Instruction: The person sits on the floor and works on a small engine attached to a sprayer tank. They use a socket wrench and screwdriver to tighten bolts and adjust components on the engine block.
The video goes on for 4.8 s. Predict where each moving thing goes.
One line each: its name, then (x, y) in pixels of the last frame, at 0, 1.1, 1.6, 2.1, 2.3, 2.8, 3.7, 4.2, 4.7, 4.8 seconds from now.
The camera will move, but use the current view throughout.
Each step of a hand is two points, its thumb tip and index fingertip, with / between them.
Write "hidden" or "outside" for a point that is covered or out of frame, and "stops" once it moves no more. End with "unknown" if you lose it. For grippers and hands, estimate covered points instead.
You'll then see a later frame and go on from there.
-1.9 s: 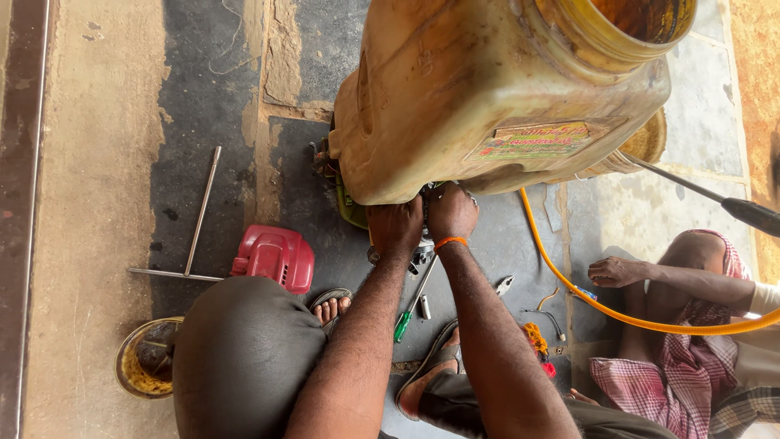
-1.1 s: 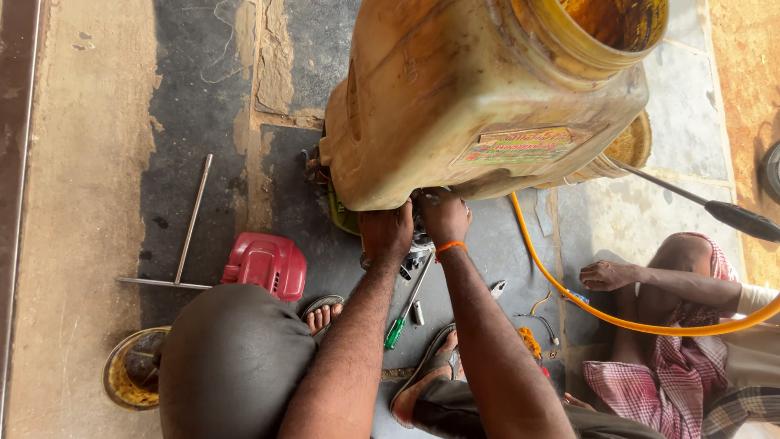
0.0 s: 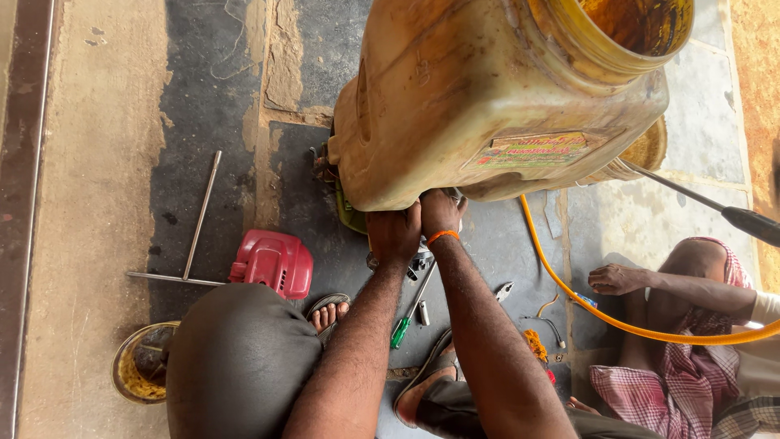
yellowed sprayer tank with engine: (485, 110) (484, 108) (483, 112) (472, 116) (467, 120) (459, 125) (442, 117) (433, 121) (455, 123) (458, 123)
long green-handled screwdriver: (412, 309) (412, 309) (412, 309) (412, 309) (412, 309) (412, 309) (461, 298) (469, 302) stops
small green-handled screwdriver: (396, 332) (396, 332) (396, 332) (396, 332) (396, 332) (396, 332) (396, 332) (396, 332) (396, 332) (388, 353)
short metal socket: (423, 313) (423, 313) (423, 313) (423, 313) (423, 313) (425, 317) (461, 300) (479, 293) stops
left hand: (418, 193)/(411, 184) (417, 193)/(407, 186) (418, 192)/(408, 184) (432, 208)/(432, 180) (433, 208)/(430, 183) (447, 211)/(440, 192) (422, 207)/(367, 200) (436, 187)/(398, 179) (410, 194)/(378, 196) (402, 200)/(376, 205)
right hand: (417, 194)/(424, 189) (434, 199)/(434, 193) (437, 216)/(428, 197) (433, 221)/(430, 193) (430, 220)/(430, 191) (411, 314)/(434, 308) (446, 292)/(464, 296) (444, 268)/(461, 264) (384, 334)/(395, 316) (392, 348)/(390, 328)

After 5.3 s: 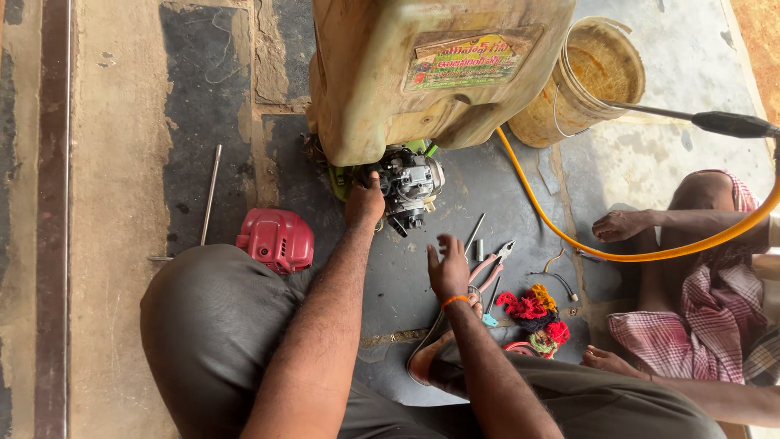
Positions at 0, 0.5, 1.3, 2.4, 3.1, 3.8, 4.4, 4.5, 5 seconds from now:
black starter cord handle: (397, 227) (407, 230) (453, 260) (408, 223) (501, 282) (486, 279) (472, 277) (457, 262) hidden
left hand: (380, 160)/(358, 173) (388, 168)/(363, 168) (391, 170)/(371, 180) (394, 168)/(372, 176) (398, 171)/(374, 180) (397, 164)/(380, 181) (395, 177)/(374, 188) (390, 177)/(367, 185) (330, 136)/(326, 151)
right hand: (426, 245)/(437, 235) (391, 213)/(397, 209) (469, 228)/(449, 244) (448, 178)/(408, 198) (538, 254)/(489, 269) outside/(651, 434) (498, 260)/(469, 257) (480, 243)/(455, 242) (461, 236)/(443, 232)

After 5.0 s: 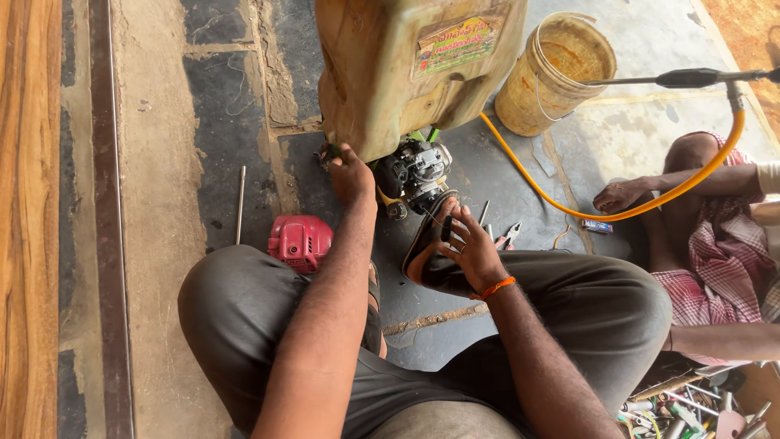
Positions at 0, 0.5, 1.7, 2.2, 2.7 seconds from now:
yellowed sprayer tank with engine: (412, 73) (423, 74) (423, 65) (428, 65) (434, 64)
left hand: (341, 137)/(339, 154) outside/(338, 15) outside unknown
right hand: (467, 210)/(451, 213) (659, 237)/(655, 211) (665, 107)/(674, 115) (668, 107)/(684, 112) (645, 89)/(653, 103)

